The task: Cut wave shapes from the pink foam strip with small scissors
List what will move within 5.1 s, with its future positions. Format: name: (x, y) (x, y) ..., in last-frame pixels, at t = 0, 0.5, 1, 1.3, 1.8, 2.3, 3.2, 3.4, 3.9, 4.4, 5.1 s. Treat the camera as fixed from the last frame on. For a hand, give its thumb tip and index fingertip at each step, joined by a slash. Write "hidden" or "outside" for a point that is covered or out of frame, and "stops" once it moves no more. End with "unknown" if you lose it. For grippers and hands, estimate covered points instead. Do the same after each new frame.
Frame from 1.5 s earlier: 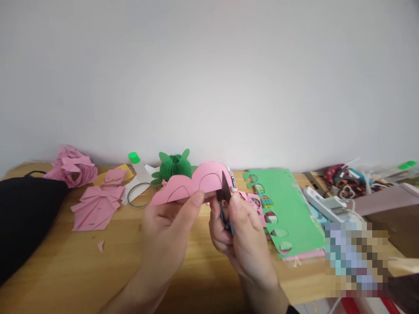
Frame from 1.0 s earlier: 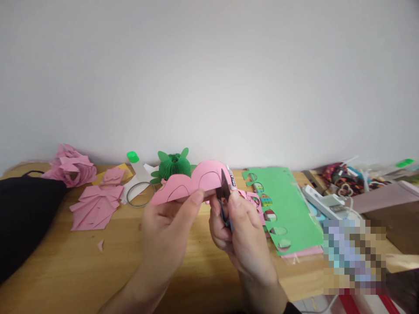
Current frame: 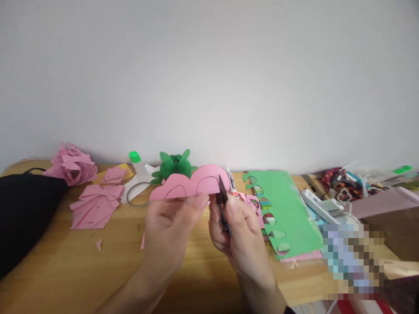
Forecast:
pink wavy foam strip: (191, 185) (187, 187) (187, 185) (186, 181) (185, 177) (188, 180) (190, 175) (191, 173) (192, 171) (197, 172) (198, 171)
small dark scissors: (222, 200) (219, 202) (218, 202) (217, 203) (216, 202) (219, 200) (218, 203) stops
left hand: (206, 189)/(206, 196) (205, 190)/(209, 209) (203, 188)/(209, 192) (201, 187)/(200, 191) (197, 186)/(195, 199) (201, 190)/(201, 199) (197, 187)/(192, 202) (194, 186)/(191, 197) (190, 184)/(188, 191) (192, 187)/(191, 197) (192, 185)/(191, 194)
right hand: (227, 196)/(217, 223) (224, 199)/(216, 227) (223, 198)/(215, 226) (223, 201)/(214, 228) (221, 202)/(214, 229) (222, 197)/(215, 225) (222, 200)/(215, 228) (221, 203)/(215, 231) stops

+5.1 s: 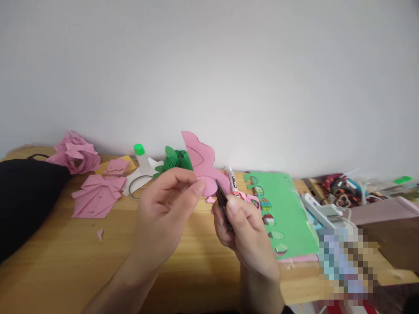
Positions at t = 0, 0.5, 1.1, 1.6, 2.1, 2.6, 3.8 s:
pink wavy foam strip: (208, 167) (210, 166) (211, 168) (214, 167) (216, 167) (216, 167) (223, 169)
left hand: (201, 180)/(200, 190) (201, 178)/(203, 187) (204, 182)/(207, 189) (201, 181)/(204, 190) (201, 180)/(205, 187) (201, 180)/(205, 189) (204, 181)/(209, 191)

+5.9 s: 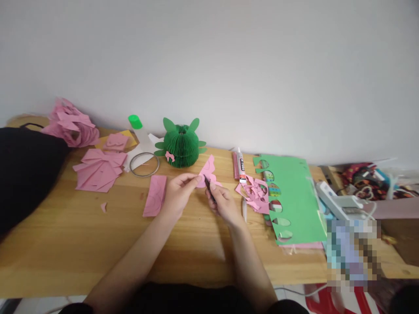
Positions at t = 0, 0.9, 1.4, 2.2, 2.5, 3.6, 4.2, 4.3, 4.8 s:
pink wavy foam strip: (208, 172) (209, 173) (210, 175) (211, 175) (210, 176) (211, 179) (210, 180) (210, 180) (206, 181)
left hand: (203, 178)/(200, 178) (205, 180)/(203, 182) (205, 181)/(204, 182) (205, 181)/(202, 181) (204, 181)/(202, 183) (202, 183)/(201, 185) (201, 185)/(199, 187) (201, 185)/(199, 187) (208, 183)/(205, 185)
right hand: (211, 182)/(209, 198) (211, 184)/(210, 199) (212, 183)/(211, 200) (212, 183)/(211, 200) (211, 184)/(211, 201) (211, 185)/(211, 203) (210, 186)/(211, 203) (210, 187)/(212, 203) (219, 176)/(213, 192)

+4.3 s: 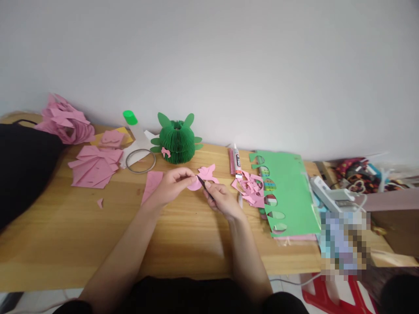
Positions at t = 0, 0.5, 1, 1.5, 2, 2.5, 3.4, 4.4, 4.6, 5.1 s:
small dark scissors: (204, 186) (211, 179) (216, 176) (217, 176) (260, 176) (222, 174) (204, 183) (207, 183) stops
left hand: (197, 179)/(195, 182) (204, 178)/(201, 180) (206, 181)/(206, 177) (205, 180)/(204, 179) (207, 177)/(206, 169) (210, 185)/(205, 183) (198, 174)/(191, 177) (202, 178)/(194, 182) stops
right hand: (205, 181)/(207, 198) (215, 170)/(209, 187) (205, 179)/(207, 184) (206, 179)/(208, 178) (250, 173)/(250, 171) (209, 176)/(213, 186) (207, 177)/(201, 193) (209, 173)/(207, 193) stops

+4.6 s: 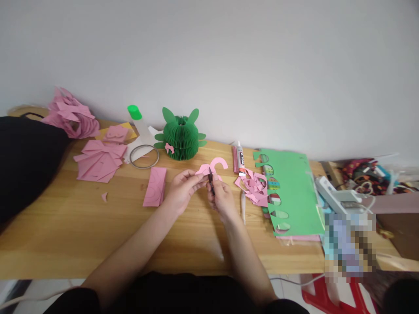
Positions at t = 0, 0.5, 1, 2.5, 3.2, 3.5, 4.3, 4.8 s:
left hand: (206, 175)/(198, 178) (206, 174)/(197, 178) (206, 174)/(197, 177) (204, 171)/(199, 173) (207, 174)/(204, 175) (207, 174)/(204, 176) (206, 173)/(202, 175) (200, 168)/(197, 171)

